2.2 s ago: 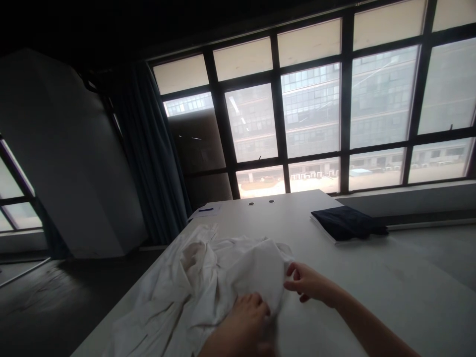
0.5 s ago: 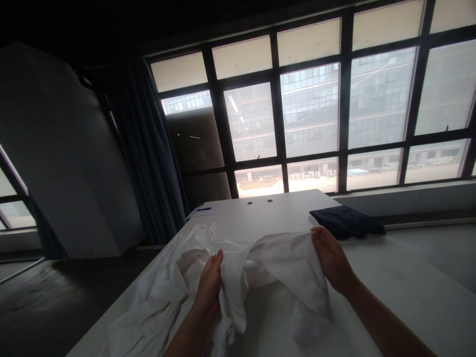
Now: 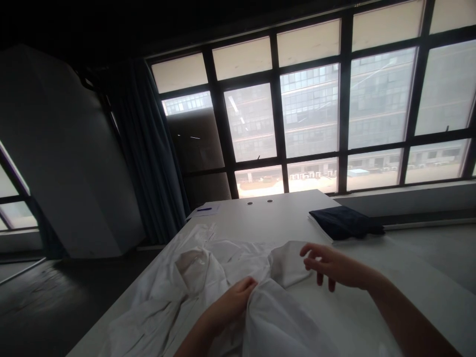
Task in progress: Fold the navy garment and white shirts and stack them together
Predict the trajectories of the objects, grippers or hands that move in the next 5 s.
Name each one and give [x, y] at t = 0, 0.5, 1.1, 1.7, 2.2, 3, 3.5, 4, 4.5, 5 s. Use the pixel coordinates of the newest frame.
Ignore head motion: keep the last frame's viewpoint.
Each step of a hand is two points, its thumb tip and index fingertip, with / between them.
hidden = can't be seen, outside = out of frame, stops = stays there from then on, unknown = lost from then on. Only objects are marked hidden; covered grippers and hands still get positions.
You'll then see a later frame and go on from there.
white long-sleeved shirt: [250, 298] [252, 311] [260, 316] [267, 318] [282, 316] [288, 317] [319, 311] [317, 315] [312, 318] [304, 319]

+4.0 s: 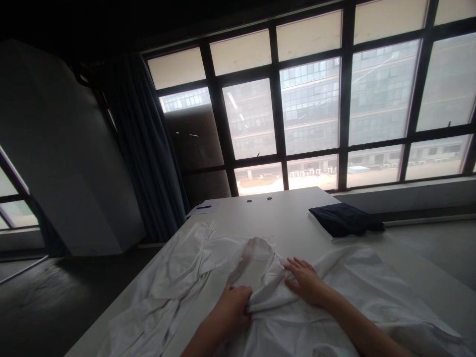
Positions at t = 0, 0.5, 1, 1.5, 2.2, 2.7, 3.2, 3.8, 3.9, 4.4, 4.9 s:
white long-sleeved shirt: [316, 312] [311, 316] [303, 317] [299, 324] [302, 315] [294, 315] [295, 315] [308, 322] stops
left hand: [246, 318]/[251, 308] [236, 293]/[235, 272] [225, 279]/[233, 277] [244, 287]/[245, 279] [263, 298]/[259, 298] [242, 270]/[244, 279] [234, 283]/[240, 271] [270, 291]/[264, 285] [276, 287]/[271, 272] [262, 268]/[265, 266] [246, 259]/[253, 265]
right hand: [287, 282]/[283, 267] [281, 278]/[288, 282] [271, 290]/[266, 292] [251, 293]/[244, 277] [278, 273]/[278, 257] [283, 253]/[284, 244] [283, 259]/[280, 250] [285, 280]/[283, 288] [289, 276]/[285, 278] [297, 272]/[299, 274] [295, 280]/[292, 280]

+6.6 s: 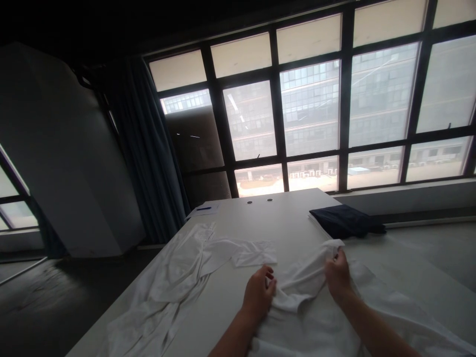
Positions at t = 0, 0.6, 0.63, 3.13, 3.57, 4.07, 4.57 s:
white long-sleeved shirt: [320, 317] [313, 308] [313, 308] [308, 285] [300, 282] [288, 281] [290, 272]
left hand: [273, 282]/[273, 275] [261, 273]/[256, 277] [262, 271]/[257, 275] unknown
right hand: [328, 255]/[331, 243] [336, 245]/[334, 232] [333, 243]/[335, 231] [281, 299]/[275, 280] [279, 318]/[271, 288] [293, 335]/[287, 299] [286, 295]/[286, 270]

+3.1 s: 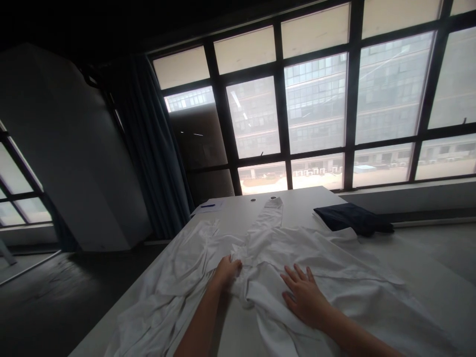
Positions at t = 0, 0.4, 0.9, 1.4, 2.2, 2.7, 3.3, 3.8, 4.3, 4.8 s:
white long-sleeved shirt: [312, 283] [304, 280] [293, 278] [294, 269] [295, 261] [294, 260] [296, 264] [297, 263] [299, 263] [304, 271]
right hand: [286, 296]/[280, 276] [284, 314]/[275, 284] [298, 331]/[292, 295] [290, 292]/[291, 267] [283, 291]/[283, 272] [291, 288]/[289, 270] outside/[261, 351] [273, 351]/[265, 342] [283, 353]/[269, 300] [282, 333]/[265, 301]

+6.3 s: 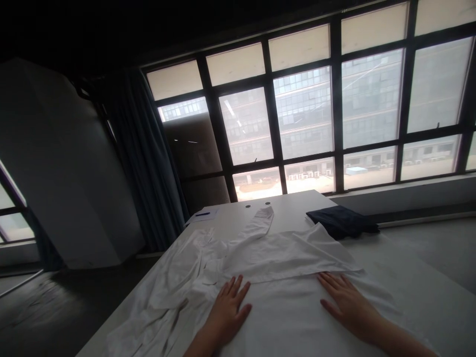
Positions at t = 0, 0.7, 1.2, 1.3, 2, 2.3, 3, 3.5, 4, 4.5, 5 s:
white long-sleeved shirt: [286, 286] [285, 293] [285, 288] [285, 289] [288, 316] [291, 315] [284, 316] [283, 315] [289, 314] [283, 309] [278, 303]
left hand: [252, 305]/[251, 282] [232, 337]/[233, 305] [271, 285]/[269, 267] [257, 279]/[254, 263] [249, 319]/[247, 306] [276, 297]/[273, 274] [211, 277]/[213, 269] [208, 270]/[215, 268] [234, 255]/[232, 254] [225, 249]/[224, 247] [252, 281]/[246, 264]
right hand: [322, 301]/[315, 277] [368, 288]/[372, 292] [285, 280]/[283, 265] [298, 271]/[298, 256] [320, 286]/[317, 278] [284, 284]/[283, 266] unknown

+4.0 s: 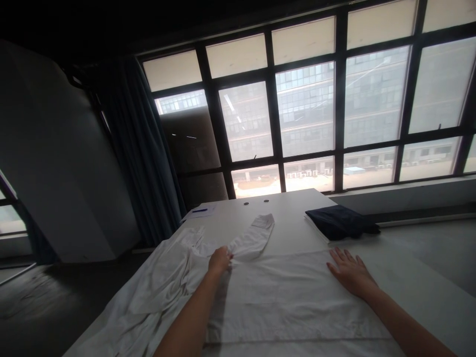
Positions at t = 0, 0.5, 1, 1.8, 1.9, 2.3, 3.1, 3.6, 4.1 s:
white long-sleeved shirt: [286, 317] [280, 312] [276, 307] [277, 308] [276, 309] [271, 292] [271, 281] [269, 281] [269, 273]
left hand: [231, 255]/[228, 253] [222, 249]/[221, 247] [249, 282]/[243, 264] [234, 330]/[229, 303] [235, 351]/[229, 311] [230, 312]/[226, 286] [266, 322]/[263, 288] [218, 324]/[214, 297] [217, 304]/[214, 283]
right hand: [331, 265]/[332, 252] [323, 255]/[320, 250] [272, 284]/[268, 269] [343, 295]/[338, 282] [336, 310]/[332, 288] [315, 284]/[314, 266] [284, 295]/[273, 275] [317, 289]/[313, 268] [329, 274]/[324, 258]

